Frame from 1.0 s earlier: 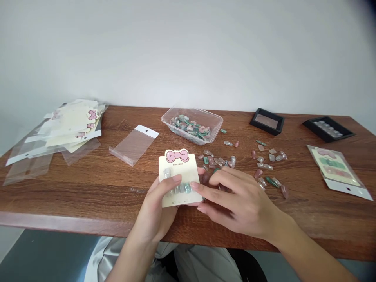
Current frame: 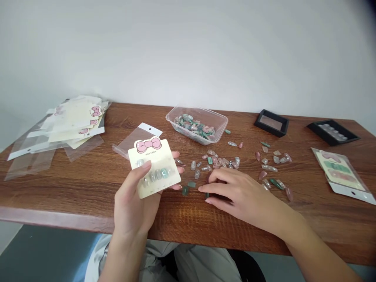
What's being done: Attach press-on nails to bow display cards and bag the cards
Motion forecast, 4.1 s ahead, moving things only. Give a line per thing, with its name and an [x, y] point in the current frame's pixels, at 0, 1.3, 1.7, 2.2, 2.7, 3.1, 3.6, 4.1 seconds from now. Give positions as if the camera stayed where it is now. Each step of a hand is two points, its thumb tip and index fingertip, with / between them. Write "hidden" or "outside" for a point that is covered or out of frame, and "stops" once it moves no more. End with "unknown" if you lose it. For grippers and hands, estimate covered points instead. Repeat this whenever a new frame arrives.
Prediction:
cream display card with pink bow: [154, 168] [159, 168] [160, 168] [161, 169] [171, 172] [195, 183] [207, 190] hidden
pale nail with dark gem: [171, 171] [175, 173] [177, 173] [178, 174] [187, 179] [211, 192] hidden hidden
silvery clear press-on nail: hidden [203, 174] [204, 174] [203, 176] [204, 176] [215, 178] [207, 187] [205, 186]
left hand: [152, 160]/[156, 142] [160, 161]/[166, 146] [161, 160]/[167, 146] [161, 160]/[167, 147] [154, 154]/[173, 144] [180, 163]/[197, 155] [193, 171]/[212, 167] unknown
right hand: [209, 196]/[201, 193] [212, 174]/[203, 174] [209, 175]/[206, 172] [208, 178]/[205, 175] [209, 176]/[207, 175] [221, 177]/[218, 175] [214, 189]/[210, 186] [213, 187]/[208, 187]

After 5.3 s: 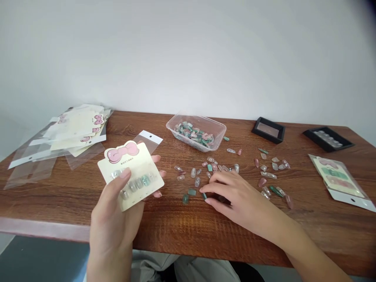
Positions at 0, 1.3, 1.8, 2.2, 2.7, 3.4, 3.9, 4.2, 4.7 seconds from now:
cream display card with pink bow: [130, 175] [152, 178] [181, 185] [201, 197] [203, 199] [203, 198] [193, 192] [157, 177] [151, 176]
pale nail with dark gem: [152, 177] [169, 183] [195, 194] hidden hidden hidden [208, 204] [174, 181] [167, 181]
silvery clear press-on nail: [119, 172] hidden [176, 183] [198, 194] [201, 196] [200, 194] [186, 189] [151, 174] [144, 171]
green press-on nail: [204, 196] [202, 203] [210, 194] [208, 197] [208, 196] [206, 193] [193, 188] [156, 171] [151, 171]
left hand: [135, 167]/[134, 147] [149, 166]/[162, 153] [168, 171]/[193, 166] [189, 183]/[206, 183] [191, 187]/[205, 182] [207, 192]/[208, 191] [202, 190]/[208, 182] [169, 170]/[162, 153] [152, 167]/[153, 151]
right hand: [210, 196]/[203, 196] [206, 202]/[206, 204] [213, 196]/[212, 191] [212, 199]/[212, 194] [211, 199]/[211, 195] [214, 194]/[211, 197] [231, 187]/[230, 181] [211, 187]/[206, 187] [201, 195]/[197, 196]

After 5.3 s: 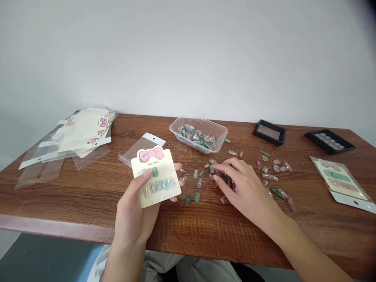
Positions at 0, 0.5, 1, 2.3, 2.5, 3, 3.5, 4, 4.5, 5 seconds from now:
translucent cream press-on nail: hidden hidden hidden hidden hidden hidden [222, 170] [209, 191] [205, 194] [205, 198]
left hand: [154, 168]/[157, 154] [156, 168]/[160, 155] [158, 171]/[160, 155] [161, 171]/[160, 154] [161, 171]/[160, 153] [160, 170]/[162, 154] [161, 168]/[164, 156] [160, 168]/[166, 157] [159, 167]/[168, 157] [157, 165]/[167, 155]
right hand: [217, 175]/[212, 169] [227, 169]/[219, 168] [222, 173]/[221, 175] [231, 173]/[225, 175] [231, 176]/[230, 179] [222, 173]/[222, 173] [226, 168]/[224, 173] [214, 186]/[213, 194] [209, 192]/[207, 193] [211, 196]/[212, 199]

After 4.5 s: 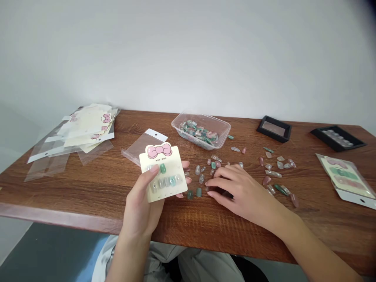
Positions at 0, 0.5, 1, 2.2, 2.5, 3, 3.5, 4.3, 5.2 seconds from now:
cream display card with pink bow: [163, 172] [164, 173] [164, 172] [202, 190] [203, 191] [202, 190] [195, 186] [187, 181] [196, 185]
pale nail with dark gem: [179, 179] [179, 179] [180, 179] hidden hidden hidden [210, 198] [200, 191] [212, 193]
silvery clear press-on nail: [157, 168] [158, 169] [158, 169] [198, 187] [198, 187] [198, 188] [190, 183] [180, 176] [191, 180]
green press-on nail: [163, 168] [163, 169] [164, 168] [204, 186] [204, 187] [203, 186] [196, 181] [185, 175] [197, 179]
translucent cream press-on nail: [207, 190] [207, 194] [205, 196] [211, 187] [211, 187] [211, 187] hidden hidden [203, 179]
left hand: [162, 162]/[171, 153] [159, 160]/[169, 150] [160, 162]/[169, 149] [196, 176]/[212, 177] [196, 177]/[213, 177] [211, 188]/[211, 182] [204, 181]/[201, 178] [193, 172]/[191, 168] [202, 178]/[203, 177]
right hand: [211, 188]/[209, 189] [213, 191]/[214, 195] [209, 194]/[207, 195] [215, 189]/[214, 186] [213, 190]/[213, 186] [217, 186]/[213, 188] [239, 173]/[233, 173] [236, 168]/[227, 166] [231, 173]/[228, 170]

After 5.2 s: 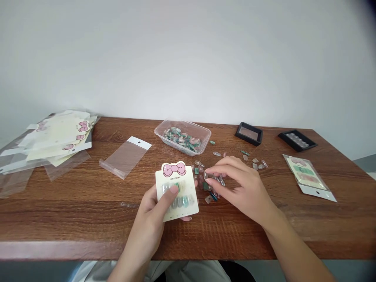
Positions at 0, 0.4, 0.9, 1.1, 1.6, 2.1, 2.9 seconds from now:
cream display card with pink bow: [176, 192] [183, 195] [184, 194] [183, 195] [181, 194] [180, 193] [183, 197]
pale nail with dark gem: [191, 199] [197, 203] [198, 204] [197, 204] [195, 202] [194, 201] [195, 209]
silvery clear press-on nail: [171, 187] [178, 190] [179, 190] hidden hidden hidden [177, 191]
green press-on nail: [177, 186] [184, 189] [185, 189] [184, 189] [181, 190] [179, 187] [183, 191]
translucent cream press-on nail: [183, 186] [190, 190] [190, 191] [189, 190] [186, 189] [186, 187] [189, 192]
clear pearl press-on nail: [206, 175] [195, 191] [195, 191] [195, 192] [192, 188] [191, 186] [194, 193]
left hand: [181, 185]/[184, 184] [185, 188]/[192, 185] [187, 188]/[193, 184] [186, 188]/[193, 183] [184, 186]/[188, 182] [178, 182]/[183, 180] [175, 181]/[188, 178]
right hand: [210, 177]/[206, 174] [200, 191]/[197, 190] [201, 191]/[197, 190] [200, 191]/[196, 191] [198, 197]/[194, 191] [197, 202]/[190, 185] [210, 179]/[205, 163]

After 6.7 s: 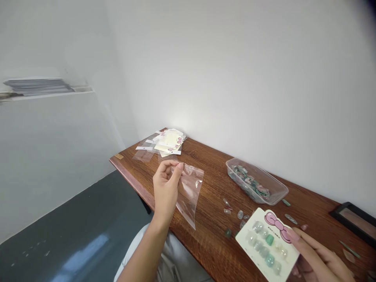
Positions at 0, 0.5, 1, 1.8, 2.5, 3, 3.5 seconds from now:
cream display card with pink bow: hidden hidden [271, 245] [274, 246] [284, 244] [288, 243] [297, 242]
clear plastic bag with white header: [188, 193] [198, 194] [206, 191] [220, 209] [213, 191] [214, 196] [213, 195]
pale nail with dark gem: hidden hidden [279, 266] [282, 266] [293, 265] [296, 262] [304, 262]
silvery clear press-on nail: hidden hidden [266, 232] [269, 231] [281, 230] [285, 229] [296, 228]
green press-on nail: hidden hidden [272, 238] [275, 237] [287, 237] [291, 236] [302, 235]
translucent cream press-on nail: hidden hidden [280, 245] [283, 246] [296, 246] [300, 245] [310, 245]
clear pearl press-on nail: hidden hidden [287, 251] [290, 253] [302, 253] [306, 251] [316, 252]
left hand: [181, 163]/[178, 165] [195, 170]/[189, 164] [202, 175]/[193, 164] [215, 188]/[212, 182] [216, 188]/[210, 188] [217, 189]/[210, 180] [219, 191]/[214, 186]

